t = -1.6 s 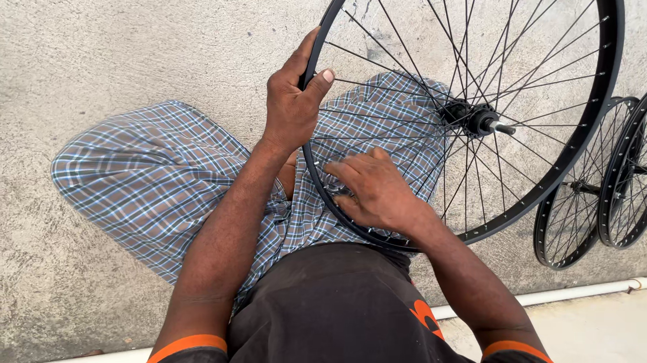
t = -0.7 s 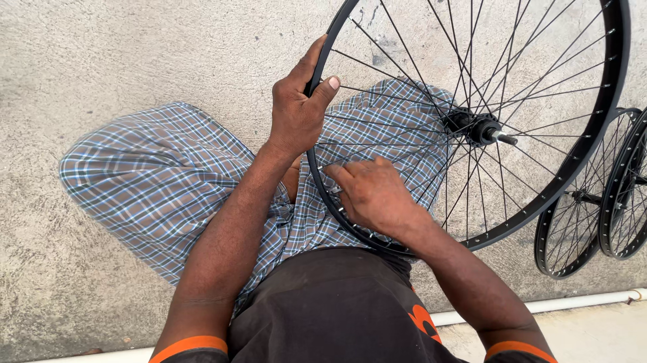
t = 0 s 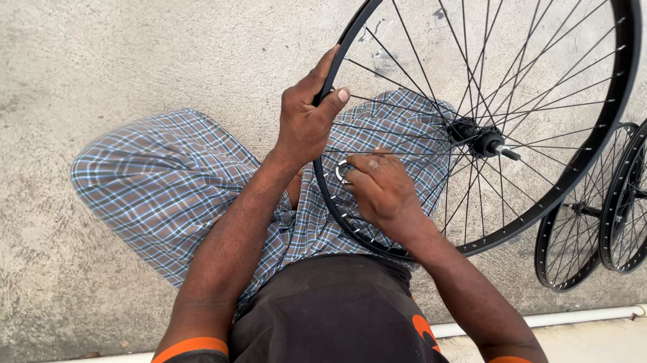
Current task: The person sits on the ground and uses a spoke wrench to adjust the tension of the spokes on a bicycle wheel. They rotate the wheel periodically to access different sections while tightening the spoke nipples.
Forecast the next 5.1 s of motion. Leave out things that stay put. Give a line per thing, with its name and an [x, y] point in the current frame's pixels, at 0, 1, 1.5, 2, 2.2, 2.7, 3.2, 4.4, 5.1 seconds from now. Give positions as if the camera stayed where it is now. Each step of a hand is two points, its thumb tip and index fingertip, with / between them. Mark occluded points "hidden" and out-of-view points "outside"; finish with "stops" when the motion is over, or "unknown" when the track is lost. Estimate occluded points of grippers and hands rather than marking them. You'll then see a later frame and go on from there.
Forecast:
round metal spoke wrench: [344, 171] [331, 167] [329, 172] [332, 173] [336, 175] [364, 179] [354, 185] [344, 184] [343, 186]
left hand: [347, 91]/[333, 48] [344, 90]/[328, 50] [339, 91]/[324, 50] [343, 92]/[324, 49] [350, 81]/[331, 36] [351, 94]/[333, 51] [360, 94]/[344, 50] [353, 100]/[341, 55] [351, 101]/[338, 55]
right hand: [355, 179]/[349, 176] [339, 165]/[331, 159] [335, 187]/[329, 162] [334, 191]/[330, 166] [333, 191]/[335, 182] [359, 193]/[368, 186] [346, 193]/[349, 182] [353, 202]/[354, 192] [354, 187]/[346, 171]

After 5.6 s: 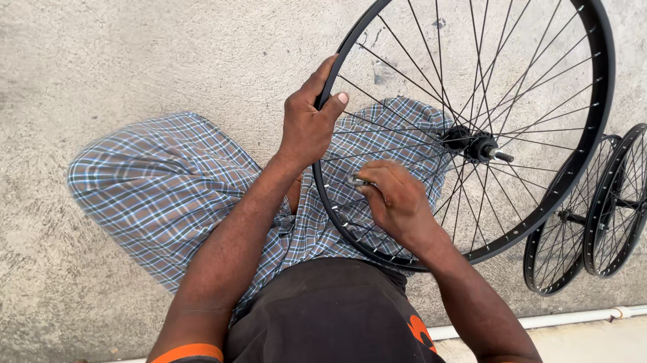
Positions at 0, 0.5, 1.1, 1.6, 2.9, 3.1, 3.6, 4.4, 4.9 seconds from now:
round metal spoke wrench: [358, 182] [335, 185] [331, 185] [338, 188] [339, 195] [335, 189] [335, 200] [322, 200] [349, 180]
left hand: [346, 96]/[333, 56] [341, 97]/[332, 67] [340, 99]/[331, 67] [349, 101]/[340, 69] [343, 102]/[333, 70] [340, 102]/[331, 70] [337, 101]/[328, 70] [332, 99]/[321, 69] [339, 99]/[330, 68]
right hand: [359, 185]/[360, 174] [337, 198]/[338, 185] [335, 189]/[326, 169] [341, 194]/[333, 179] [343, 203]/[339, 177] [332, 205]/[328, 177] [335, 198]/[328, 186] [326, 200]/[323, 186] [355, 187]/[356, 177]

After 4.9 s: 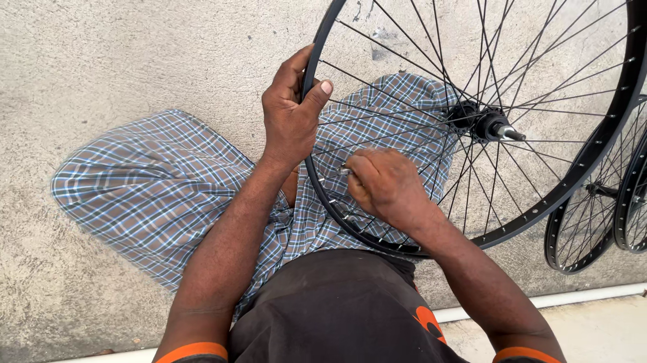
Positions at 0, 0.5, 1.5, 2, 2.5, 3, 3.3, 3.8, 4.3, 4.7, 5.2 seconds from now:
round metal spoke wrench: [346, 169] [343, 172] [339, 181] [332, 177] [330, 182] [329, 182] [341, 176] [362, 167] [357, 174] [343, 181] [347, 181]
right hand: [353, 177]/[354, 167] [351, 178]/[349, 173] [337, 192]/[333, 169] [324, 191]/[334, 177] [330, 199]/[332, 177] [348, 196]/[347, 188] [341, 217]/[350, 211] [348, 185]/[361, 169] [353, 187]/[352, 167] [338, 184]/[340, 172] [349, 181]/[341, 170]

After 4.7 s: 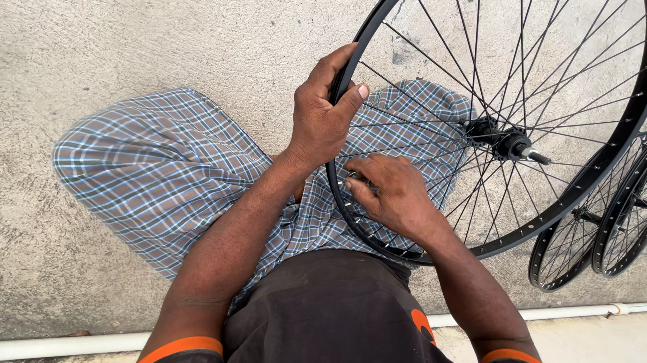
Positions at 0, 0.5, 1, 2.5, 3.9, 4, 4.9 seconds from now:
round metal spoke wrench: [353, 182] [357, 182] [347, 177] [365, 180] [344, 184] [349, 185] [340, 167]
left hand: [365, 88]/[355, 46] [365, 89]/[355, 47] [363, 88]/[353, 46] [380, 81]/[374, 42] [369, 86]/[368, 49] [365, 84]/[363, 47] [350, 70]/[339, 40]
right hand: [348, 184]/[350, 172] [359, 182]/[351, 170] [350, 177]/[345, 170] [372, 188]/[358, 176] [357, 187]/[357, 179] [357, 196]/[347, 171] [340, 184]/[338, 167]

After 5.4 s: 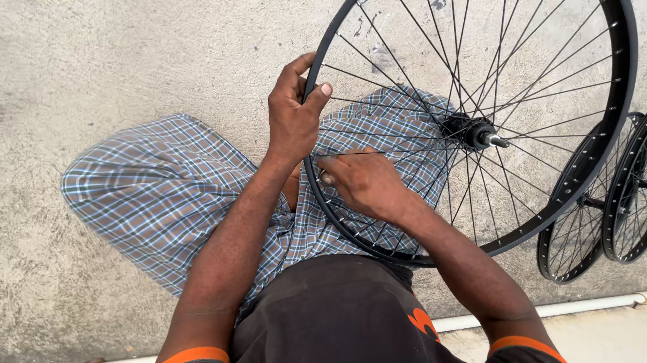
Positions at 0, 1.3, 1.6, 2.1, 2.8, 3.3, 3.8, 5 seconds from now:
round metal spoke wrench: [326, 176] [323, 179] [333, 178] [347, 169] [342, 191] [339, 190] [344, 193] [337, 185]
left hand: [328, 86]/[315, 54] [330, 88]/[316, 55] [333, 85]/[320, 51] [331, 93]/[321, 69] [344, 92]/[332, 50] [345, 89]/[331, 50] [346, 90]/[332, 48] [336, 88]/[321, 54]
right hand: [329, 180]/[324, 163] [336, 181]/[333, 170] [337, 190]/[332, 174] [360, 175]/[348, 169] [347, 209]/[341, 178] [342, 206]/[345, 196] [354, 192]/[348, 170] [346, 181]/[333, 164]

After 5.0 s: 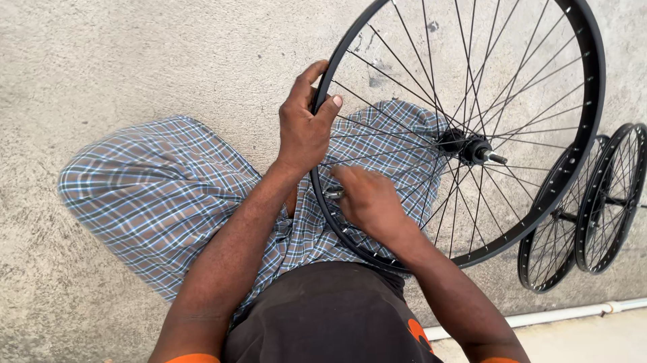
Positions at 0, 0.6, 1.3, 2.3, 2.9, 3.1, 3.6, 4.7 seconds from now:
left hand: [338, 98]/[325, 66] [337, 103]/[330, 76] [342, 102]/[333, 74] [352, 103]/[340, 58] [350, 107]/[338, 60] [352, 107]/[341, 60] [339, 104]/[327, 60] [339, 102]/[323, 58]
right hand: [344, 189]/[332, 172] [337, 206]/[331, 183] [338, 202]/[338, 186] [349, 183]/[341, 168] [339, 209]/[336, 190] [347, 186]/[341, 174] [340, 199]/[329, 177] [336, 185]/[328, 169]

